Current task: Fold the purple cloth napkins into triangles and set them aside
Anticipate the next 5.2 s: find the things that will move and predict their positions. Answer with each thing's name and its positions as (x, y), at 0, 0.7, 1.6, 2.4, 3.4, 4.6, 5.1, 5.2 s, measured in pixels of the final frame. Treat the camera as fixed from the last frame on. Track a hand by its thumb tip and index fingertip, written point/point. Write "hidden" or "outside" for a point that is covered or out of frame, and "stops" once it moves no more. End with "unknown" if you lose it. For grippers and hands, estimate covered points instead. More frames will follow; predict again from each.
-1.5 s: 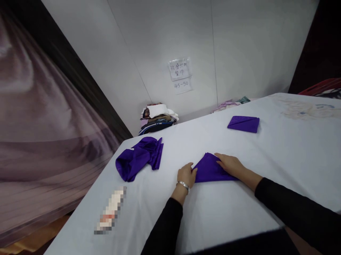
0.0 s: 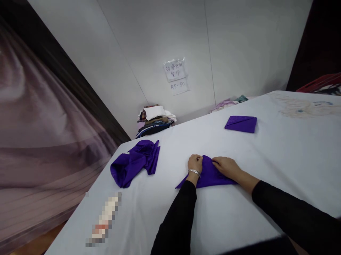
purple cloth napkin: (210, 174) (210, 173) (206, 175) (207, 180) (214, 173) (208, 179) stops
left hand: (201, 157)/(203, 158) (203, 158)/(204, 159) (179, 178)/(179, 177) (186, 197)/(186, 201) (216, 187)/(206, 170) (202, 198)/(194, 178) (214, 195)/(203, 174) (219, 196)/(207, 174)
right hand: (214, 162)/(211, 162) (215, 163)/(212, 162) (205, 181)/(203, 166) unknown

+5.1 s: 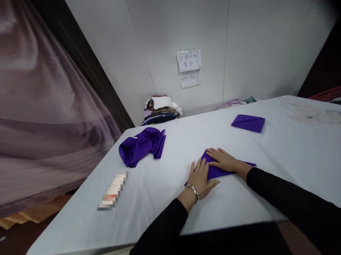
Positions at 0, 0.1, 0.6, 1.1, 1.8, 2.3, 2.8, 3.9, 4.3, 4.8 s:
left hand: (218, 181)/(208, 163) (222, 182)/(211, 163) (200, 177)/(191, 163) (218, 173)/(209, 158) (217, 173)/(209, 158) (218, 173)/(209, 158) (193, 176)/(188, 164) unknown
right hand: (210, 164)/(205, 152) (210, 163)/(205, 152) (210, 164)/(205, 153) (210, 162)/(205, 152) (219, 162)/(215, 150) (223, 173)/(215, 158) unknown

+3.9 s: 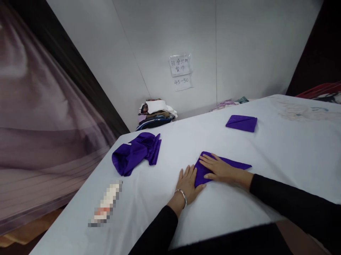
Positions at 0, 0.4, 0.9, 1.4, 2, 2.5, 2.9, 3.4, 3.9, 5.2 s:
purple cloth napkin: (207, 168) (208, 168) (210, 165) (207, 167) (215, 179) (213, 171) (212, 172) stops
right hand: (208, 177)/(201, 161) (213, 163)/(208, 152) (214, 189)/(206, 171) (215, 192)/(204, 183) (223, 190)/(219, 191) (214, 158)/(214, 158) (213, 156)/(211, 152) (212, 155)/(208, 149) (212, 155)/(208, 150) (210, 153)/(207, 150)

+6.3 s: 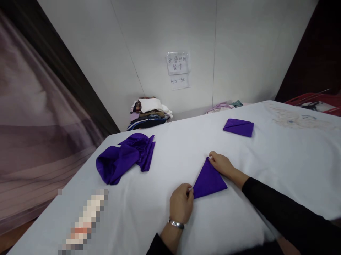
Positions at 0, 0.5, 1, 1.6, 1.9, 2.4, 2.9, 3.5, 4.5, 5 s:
left hand: (190, 190)/(192, 188) (183, 196)/(187, 192) (221, 187)/(211, 171) (222, 188)/(211, 171) (222, 188)/(211, 171) (222, 188)/(212, 170) (217, 201)/(203, 178) (213, 205)/(197, 182) (194, 196)/(192, 194) (194, 195)/(193, 197)
right hand: (210, 159)/(209, 157) (211, 159)/(210, 161) (212, 158)/(211, 160) (207, 157)/(210, 160) (208, 156)/(208, 155) (197, 175)/(194, 162) (199, 170)/(196, 160) stops

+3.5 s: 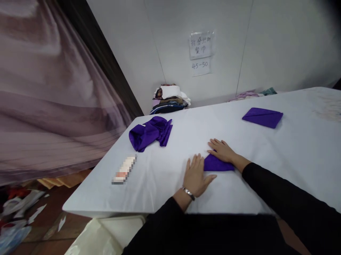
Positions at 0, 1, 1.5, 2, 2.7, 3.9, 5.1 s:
purple cloth napkin: (215, 164) (213, 164) (213, 164) (213, 164) (217, 162) (219, 158) (218, 161)
left hand: (215, 176)/(204, 158) (200, 169)/(199, 167) (200, 168)/(200, 170) (197, 165)/(199, 170) (212, 162)/(210, 153) (227, 159)/(214, 147) (226, 161)/(215, 148)

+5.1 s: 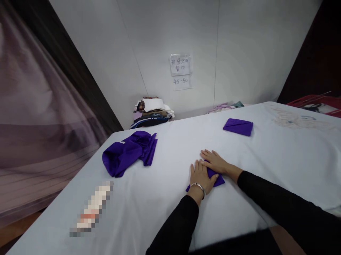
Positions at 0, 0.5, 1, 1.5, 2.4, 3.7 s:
left hand: (218, 174)/(205, 161) (207, 186)/(196, 171) (209, 182)/(197, 166) (206, 188)/(195, 172) (217, 182)/(204, 166) (215, 184)/(204, 167)
right hand: (202, 163)/(199, 155) (200, 162)/(198, 152) (200, 162)/(198, 152) (200, 160)/(198, 151) (201, 157)/(200, 150) (195, 153)/(193, 146)

